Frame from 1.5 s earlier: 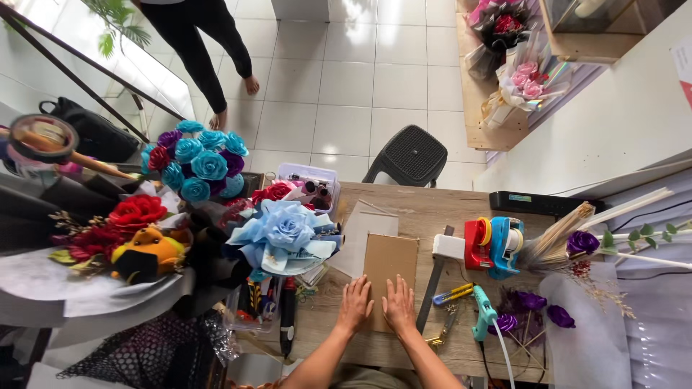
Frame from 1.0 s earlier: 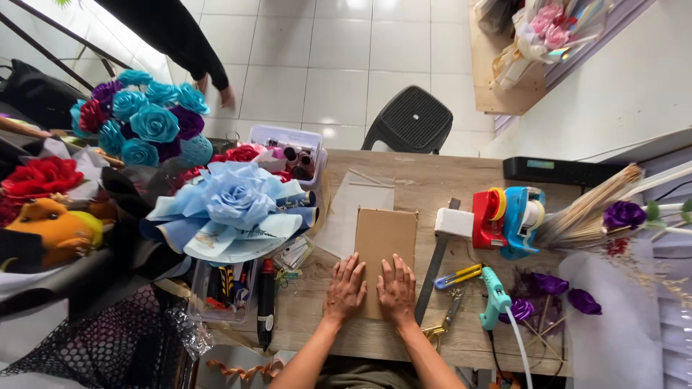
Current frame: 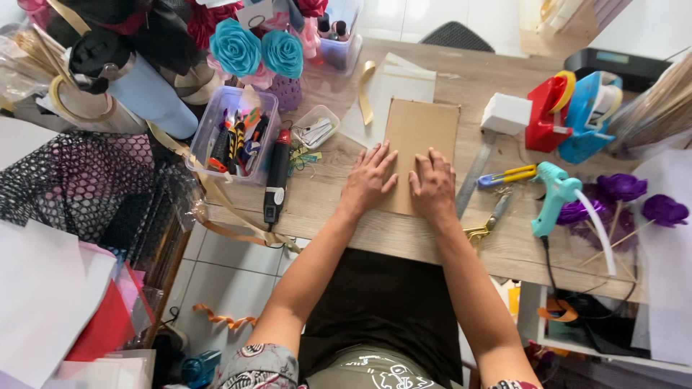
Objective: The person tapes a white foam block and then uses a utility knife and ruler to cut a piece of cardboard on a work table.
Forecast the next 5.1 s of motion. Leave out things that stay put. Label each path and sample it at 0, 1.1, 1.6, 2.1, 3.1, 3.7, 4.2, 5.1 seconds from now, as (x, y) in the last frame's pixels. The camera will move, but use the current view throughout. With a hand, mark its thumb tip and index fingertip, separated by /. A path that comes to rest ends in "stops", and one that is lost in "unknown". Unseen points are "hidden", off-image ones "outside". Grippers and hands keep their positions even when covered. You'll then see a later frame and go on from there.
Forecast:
brown cardboard piece: (417, 155) (417, 155) (417, 155) (386, 154) (403, 151) (411, 171) (412, 189) (410, 184)
left hand: (398, 178)/(398, 152) (387, 193)/(389, 170) (400, 166)/(390, 133) (360, 148)/(322, 115) (341, 150)/(346, 144) (363, 145)/(347, 127) (389, 184)/(388, 157) (388, 176)/(394, 159)
right hand: (409, 174)/(417, 156) (400, 204)/(406, 180) (418, 174)/(428, 159) (444, 158)/(456, 150) (438, 178)/(436, 160) (432, 173)/(442, 174) (437, 168)/(442, 169) (491, 155)/(513, 143)

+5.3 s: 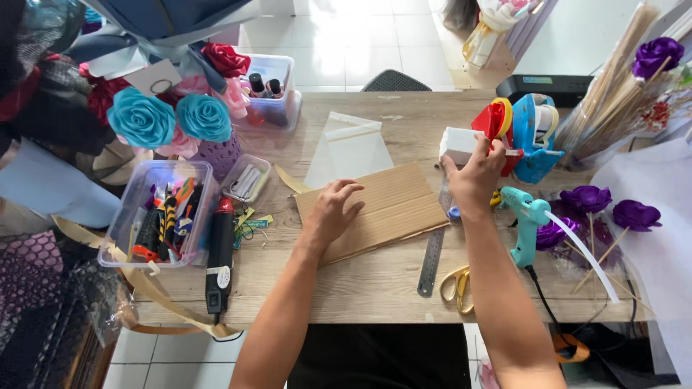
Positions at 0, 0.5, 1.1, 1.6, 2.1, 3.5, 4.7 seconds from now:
white foam block: (462, 146) (457, 147) (398, 163) (368, 172) (367, 188) (348, 174) (344, 177)
red tape dispenser: (495, 132) (495, 132) (495, 132) (495, 132) (495, 132) (490, 134) (390, 164)
left hand: (360, 206)/(365, 188) (362, 207)/(366, 192) (367, 198)/(361, 174) (366, 191)/(352, 165) (360, 204)/(357, 171) (346, 180)/(323, 160) (346, 182)/(320, 159)
right hand: (444, 158)/(478, 133) (437, 159)/(466, 136) (391, 191)/(406, 148) (366, 203)/(377, 160) (383, 198)/(390, 151) (481, 150)/(506, 139) (407, 178)/(407, 176)

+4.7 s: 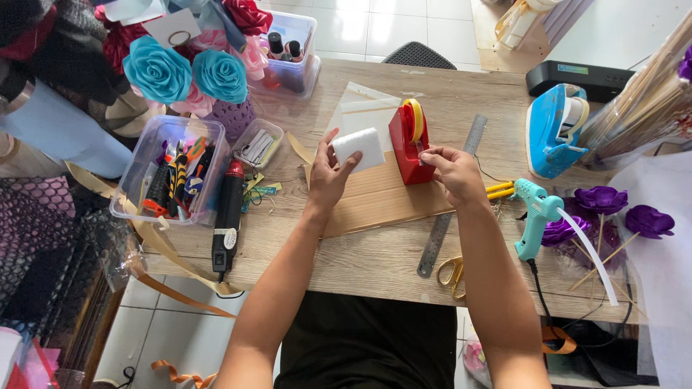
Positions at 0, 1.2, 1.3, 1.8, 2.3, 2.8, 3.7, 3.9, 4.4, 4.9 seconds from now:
white foam block: (358, 150) (361, 151) (361, 150) (362, 148) (374, 156) (377, 157) (376, 155) (362, 148) (379, 167) (369, 160)
left hand: (360, 155)/(335, 130) (362, 156)/(338, 129) (362, 155)/(337, 129) (372, 168)/(342, 125) (374, 178)/(367, 144) (373, 175)/(371, 138) (374, 173)/(365, 140) (372, 170)/(340, 125) (386, 193)/(372, 149) (378, 177)/(360, 144)
right hand: (422, 158)/(422, 156) (430, 187)/(436, 190) (427, 189)/(432, 193) (463, 137)/(466, 140) (386, 164)/(394, 140) (384, 164)/(399, 156) (386, 159)/(403, 170) (401, 154)/(413, 155) (382, 183)/(410, 126) (448, 154)/(451, 154)

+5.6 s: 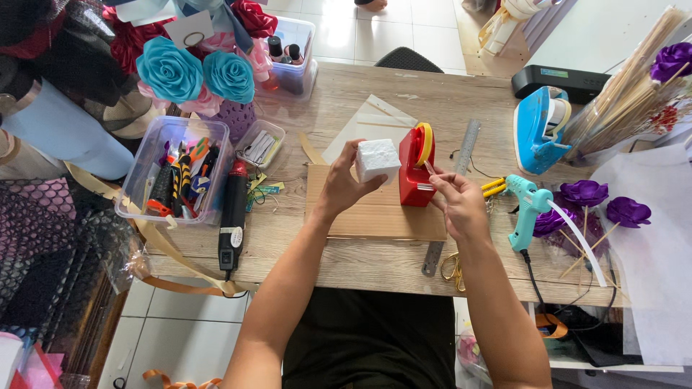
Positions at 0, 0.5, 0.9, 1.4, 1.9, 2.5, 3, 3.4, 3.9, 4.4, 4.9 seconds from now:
left hand: (385, 180)/(368, 145) (385, 176)/(367, 142) (386, 175)/(366, 141) (384, 175)/(363, 138) (378, 174)/(364, 142) (370, 173)/(366, 143) (377, 169)/(361, 143) (385, 175)/(366, 146) (374, 175)/(348, 139) (385, 187)/(370, 146) (378, 179)/(359, 143)
right hand: (429, 177)/(432, 179) (429, 182)/(429, 185) (428, 183)/(431, 189) (434, 184)/(437, 186) (409, 150)/(418, 118) (379, 158)/(394, 155) (377, 162)/(396, 172) (383, 164)/(406, 171) (390, 169)/(401, 135) (393, 182)/(405, 138) (424, 165)/(428, 166)

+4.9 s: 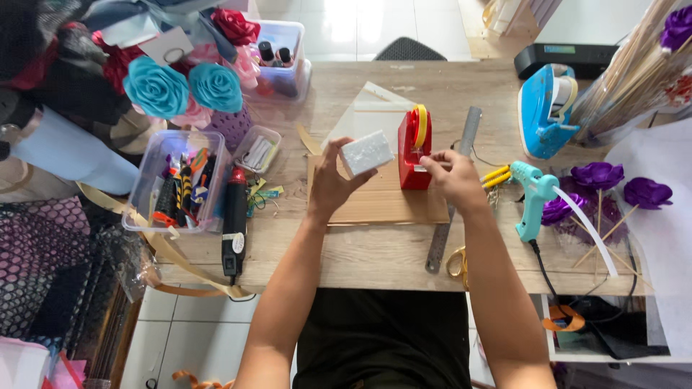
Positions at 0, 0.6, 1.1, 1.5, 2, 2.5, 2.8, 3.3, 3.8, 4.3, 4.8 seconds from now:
left hand: (373, 177)/(351, 143) (373, 175)/(352, 142) (373, 173)/(351, 140) (374, 173)/(352, 140) (373, 171)/(351, 139) (367, 169)/(343, 137) (367, 171)/(346, 138) (371, 173)/(355, 141) (370, 171)/(362, 144) (365, 162)/(368, 151) (377, 168)/(348, 142)
right hand: (421, 159)/(425, 160) (429, 173)/(432, 176) (420, 175)/(422, 180) (411, 177)/(414, 182) (390, 167)/(459, 129) (402, 149)/(455, 106) (409, 135)/(411, 132) (389, 156)/(397, 145) (382, 158)/(402, 161) (379, 163)/(403, 170) (397, 154)/(408, 162)

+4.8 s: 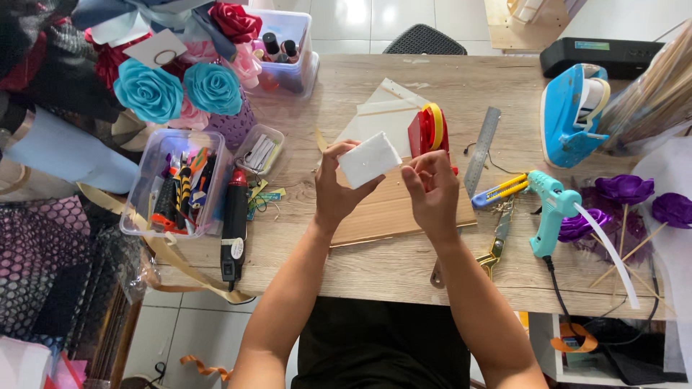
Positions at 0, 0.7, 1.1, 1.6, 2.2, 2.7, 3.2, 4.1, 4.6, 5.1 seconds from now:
white foam block: (370, 160) (394, 156) (383, 169) (382, 169) (382, 172) (381, 171) (375, 168) (373, 171) (368, 160) (361, 163)
left hand: (383, 177)/(353, 149) (379, 172)/(375, 159) (387, 189)/(374, 147) (386, 192)/(371, 151) (385, 194)/(372, 157) (384, 195)/(370, 158) (381, 188)/(364, 154) (377, 184)/(366, 158) (367, 179)/(356, 145) (366, 181)/(358, 144)
right hand: (405, 165)/(416, 173) (396, 178)/(424, 133) (389, 190)/(405, 142) (467, 154)/(469, 154) (453, 155)/(455, 158) (453, 187)/(455, 193) (459, 159)/(459, 153) (378, 174)/(404, 175) (414, 157)/(430, 165) (454, 138)/(453, 143)

